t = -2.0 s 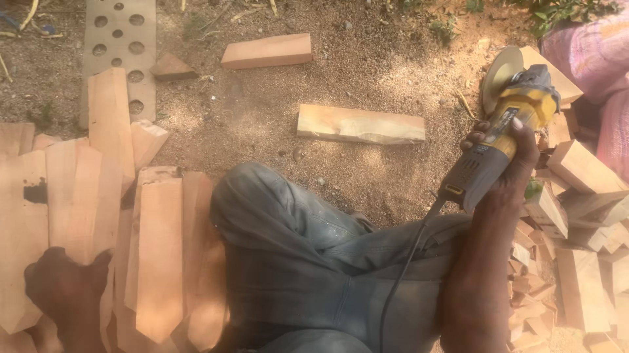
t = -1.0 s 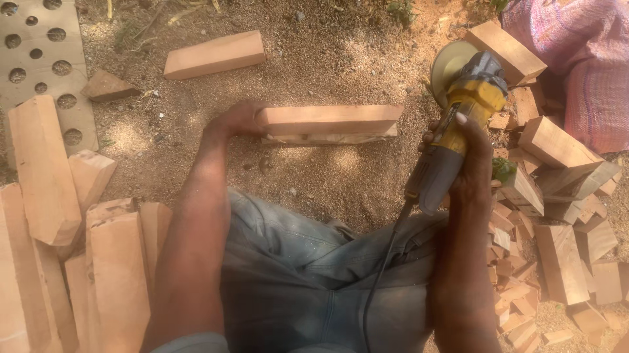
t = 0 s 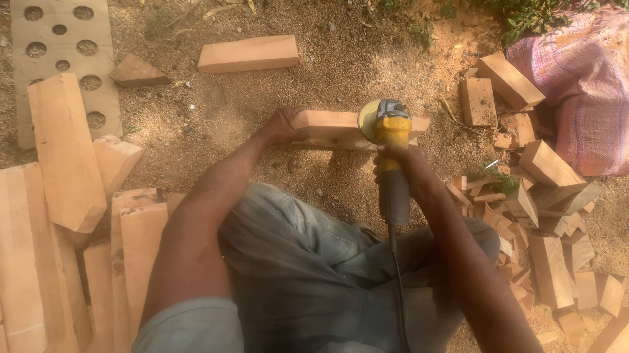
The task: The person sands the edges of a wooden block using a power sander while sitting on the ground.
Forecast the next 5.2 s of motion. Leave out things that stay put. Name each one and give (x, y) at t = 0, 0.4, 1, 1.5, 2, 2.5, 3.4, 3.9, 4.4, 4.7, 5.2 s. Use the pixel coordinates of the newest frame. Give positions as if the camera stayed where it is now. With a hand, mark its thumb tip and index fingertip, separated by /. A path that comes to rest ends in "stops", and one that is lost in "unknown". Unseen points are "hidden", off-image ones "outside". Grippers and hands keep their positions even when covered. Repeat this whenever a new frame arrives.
yellow and black power sander: (392, 152) (338, 152) (409, 155) (372, 151) (404, 155) (460, 155) outside outside outside (525, 228) (504, 146)
wooden block with pointed end: (356, 126) (357, 128) (351, 125) (359, 126) (346, 125) (355, 129) (358, 151) (358, 151) (358, 151) (358, 151) (362, 120)
left hand: (307, 140)/(311, 122) (310, 141)/(310, 120) (306, 136)/(308, 120) (306, 137)/(306, 121) (300, 138)/(300, 122) (287, 142)/(290, 118) outside (263, 292)/(240, 279) (293, 207)/(288, 171) (330, 180)/(329, 145) (309, 144)/(310, 104)
right hand: (381, 151)/(379, 148) (328, 153)/(328, 148) (401, 148)/(399, 147) (362, 149)/(362, 143) (392, 148)/(394, 148) (462, 150)/(454, 147) outside unknown

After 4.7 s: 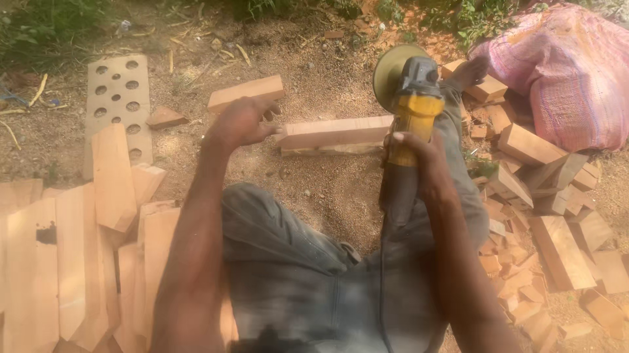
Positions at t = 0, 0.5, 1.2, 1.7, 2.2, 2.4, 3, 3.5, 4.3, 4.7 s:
yellow and black power sander: (411, 127) (415, 91) (395, 123) (355, 123) (281, 127) (284, 128) (353, 114) (308, 129) (374, 127) (376, 125)
wooden block with pointed end: (336, 132) (335, 121) (312, 125) (311, 128) (314, 124) (316, 121) (299, 128) (296, 123) (301, 124) (310, 124)
left hand: (278, 137)/(276, 113) (293, 144)/(291, 114) (268, 145)/(261, 127) (270, 150)/(268, 134) (271, 148)/(271, 132) (266, 149)/(266, 132) (258, 150)/(260, 138) (256, 145)/(255, 133) (258, 150)/(254, 133) (282, 126)/(271, 139)
right hand: (401, 136)/(395, 131) (405, 106)/(405, 102) (389, 123)/(382, 123) (345, 117)/(346, 123) (272, 123)/(280, 126) (271, 126)/(278, 130) (341, 109)/(343, 118) (297, 126)/(304, 127) (366, 119)/(366, 122) (366, 118)/(368, 119)

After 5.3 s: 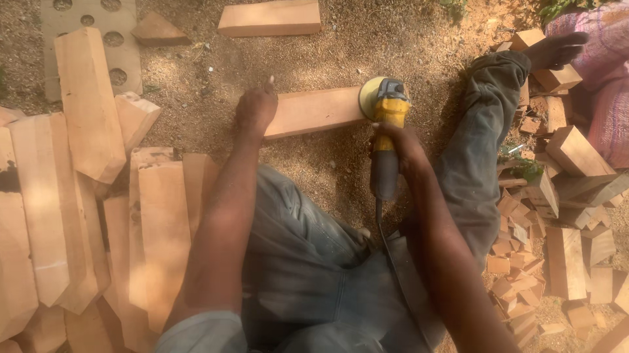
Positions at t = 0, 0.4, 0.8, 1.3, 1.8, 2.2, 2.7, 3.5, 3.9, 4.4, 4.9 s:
yellow and black power sander: (387, 130) (342, 126) (372, 122) (385, 116) (375, 132) (352, 141) (364, 134) (436, 136) (470, 153) (448, 146) (443, 137)
wooden block with pointed end: (314, 111) (315, 110) (311, 109) (316, 107) (316, 107) (315, 107) (318, 105) (325, 114) (340, 114) (357, 132) (348, 106)
left hand: (268, 79)/(267, 105) (264, 85)/(261, 97) (263, 91)/(263, 103) (263, 91)/(260, 100) (260, 88)/(260, 101) (262, 87)/(264, 103) (265, 93)/(262, 102) (321, 131)/(309, 100) (345, 123)/(328, 93) (347, 152)/(340, 111) (326, 138)/(317, 93)
right hand: (377, 125)/(378, 122) (332, 126)/(337, 121) (356, 117)/(360, 114) (365, 110)/(371, 109) (362, 130)/(367, 125) (343, 145)/(348, 139) (352, 136)/(357, 130) (432, 129)/(427, 126) (466, 148)/(457, 138) (448, 136)/(439, 132) (436, 130)/(432, 125)

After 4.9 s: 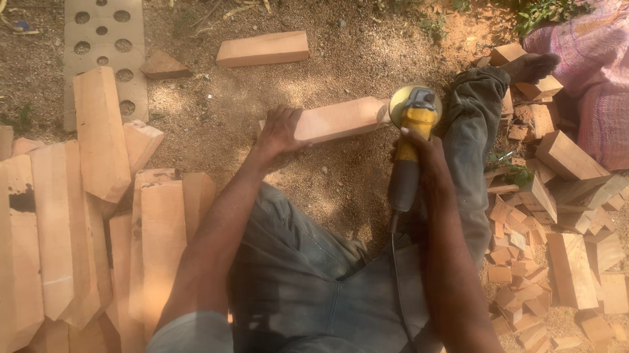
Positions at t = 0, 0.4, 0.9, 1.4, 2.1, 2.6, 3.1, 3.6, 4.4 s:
yellow and black power sander: (413, 140) (347, 127) (369, 115) (367, 123) (383, 129) (344, 137) (327, 137) (380, 132) (422, 127)
wooden block with pointed end: (328, 122) (310, 119) (313, 118) (310, 117) (315, 117) (314, 115) (311, 115) (311, 113) (323, 111)
left hand: (309, 152)/(299, 112) (292, 152)/(273, 116) (290, 152)/(274, 114) (290, 147)/(270, 113) (281, 144)/(272, 111) (278, 143)/(273, 110) (277, 146)/(272, 107) (291, 151)/(268, 106) (283, 125)/(263, 93)
right hand: (404, 133)/(403, 130) (336, 121)/(339, 122) (355, 106)/(361, 108) (353, 114)/(358, 115) (368, 118)/(372, 120) (334, 132)/(340, 132) (318, 133)/(325, 131) (373, 120)/(373, 121) (420, 113)/(412, 114)

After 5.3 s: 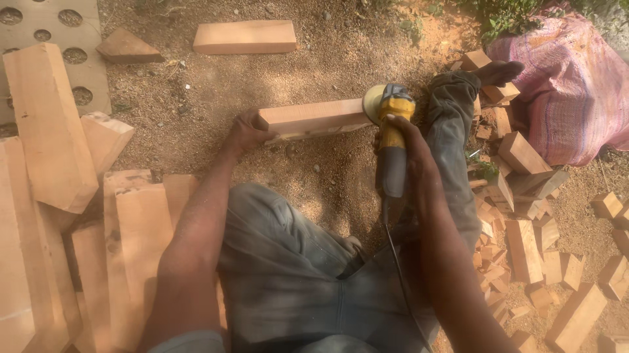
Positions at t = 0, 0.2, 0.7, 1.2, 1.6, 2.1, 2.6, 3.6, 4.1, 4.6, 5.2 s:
yellow and black power sander: (392, 132) (387, 136) (327, 143) (315, 149) (382, 144) (335, 148) (378, 146) (438, 165) (413, 150) (344, 141) (359, 144)
wooden block with pointed end: (319, 116) (318, 120) (327, 116) (331, 118) (323, 125) (329, 120) (313, 124) (337, 123) (323, 118) (320, 121) (318, 116)
left hand: (277, 138)/(268, 108) (279, 139)/(270, 109) (282, 138)/(275, 112) (280, 135)/(275, 113) (279, 143)/(271, 126) (286, 143)/(278, 123) (276, 142)/(266, 129) (318, 139)/(306, 119) (299, 149)/(278, 103) (292, 141)/(279, 108) (289, 138)/(275, 106)
right hand: (388, 119)/(381, 121) (382, 121)/(377, 123) (317, 134)/(315, 134) (304, 138)/(304, 138) (377, 131)/(372, 131) (329, 140)/(324, 141) (375, 133)/(367, 134) (439, 159)/(426, 152) (410, 142)/(402, 138) (340, 136)/(337, 134) (351, 141)/(348, 141)

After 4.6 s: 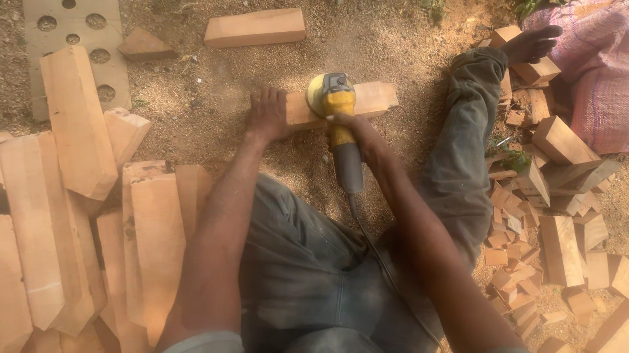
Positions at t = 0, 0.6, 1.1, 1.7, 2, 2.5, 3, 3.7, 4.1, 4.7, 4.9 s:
yellow and black power sander: (340, 125) (357, 128) (391, 128) (395, 127) (378, 134) (368, 140) (363, 136) (385, 122) (393, 148) (462, 153) (458, 148)
wooden block with pointed end: (324, 106) (322, 101) (324, 102) (319, 101) (318, 102) (318, 105) (321, 104) (319, 101) (330, 103) (336, 121) (338, 121)
left hand: (297, 126)/(283, 93) (294, 124)/(280, 91) (293, 125)/(279, 90) (293, 124)/(276, 91) (294, 126)/(278, 89) (293, 127)/(276, 93) (299, 128)/(278, 93) (299, 129)/(278, 90) (305, 129)/(283, 98) (316, 137)/(317, 98) (312, 137)/(313, 86)
right hand: (333, 120)/(335, 118) (347, 124)/(348, 125) (382, 119)/(382, 117) (391, 118)/(389, 118) (372, 124)/(372, 123) (361, 132)/(362, 131) (353, 129)/(356, 127) (378, 111)/(378, 110) (388, 138)/(384, 134) (462, 145)/(450, 141) (454, 139)/(444, 138)

